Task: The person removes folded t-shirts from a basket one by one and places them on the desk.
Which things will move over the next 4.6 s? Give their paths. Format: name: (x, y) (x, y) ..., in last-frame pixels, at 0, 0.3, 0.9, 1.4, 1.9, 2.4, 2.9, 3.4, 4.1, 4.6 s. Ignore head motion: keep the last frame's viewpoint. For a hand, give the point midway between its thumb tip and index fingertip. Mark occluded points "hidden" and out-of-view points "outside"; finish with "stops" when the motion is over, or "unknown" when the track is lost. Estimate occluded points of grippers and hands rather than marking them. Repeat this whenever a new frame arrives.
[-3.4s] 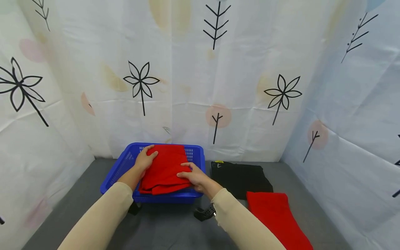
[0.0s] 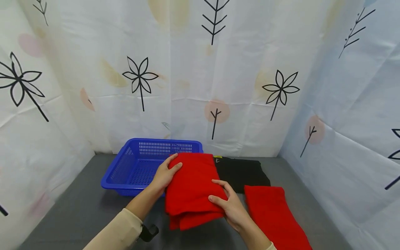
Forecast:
folded red t-shirt: (194, 189) (200, 191) (215, 194) (223, 198) (231, 202) (236, 207) (236, 214) (233, 216) (229, 218) (227, 219)
left hand: (178, 159) (184, 161) (197, 163) (206, 165) (214, 169) (220, 174) (222, 181) (219, 184) (216, 190) (214, 192)
right hand: (209, 187) (215, 190) (230, 195) (240, 200) (248, 205) (251, 213) (250, 220) (248, 223) (245, 226) (244, 230)

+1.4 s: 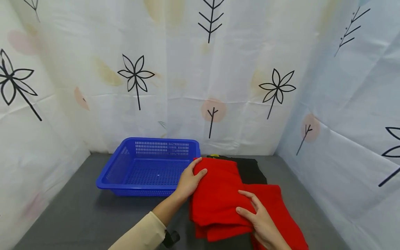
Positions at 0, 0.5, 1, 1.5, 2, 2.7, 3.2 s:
folded red t-shirt: (220, 197) (228, 201) (233, 206) (233, 212) (230, 214) (226, 217) (224, 218)
left hand: (203, 164) (211, 168) (217, 173) (219, 180) (216, 183) (213, 189) (211, 191)
right hand: (237, 198) (245, 203) (248, 211) (247, 219) (245, 222) (242, 225) (241, 229)

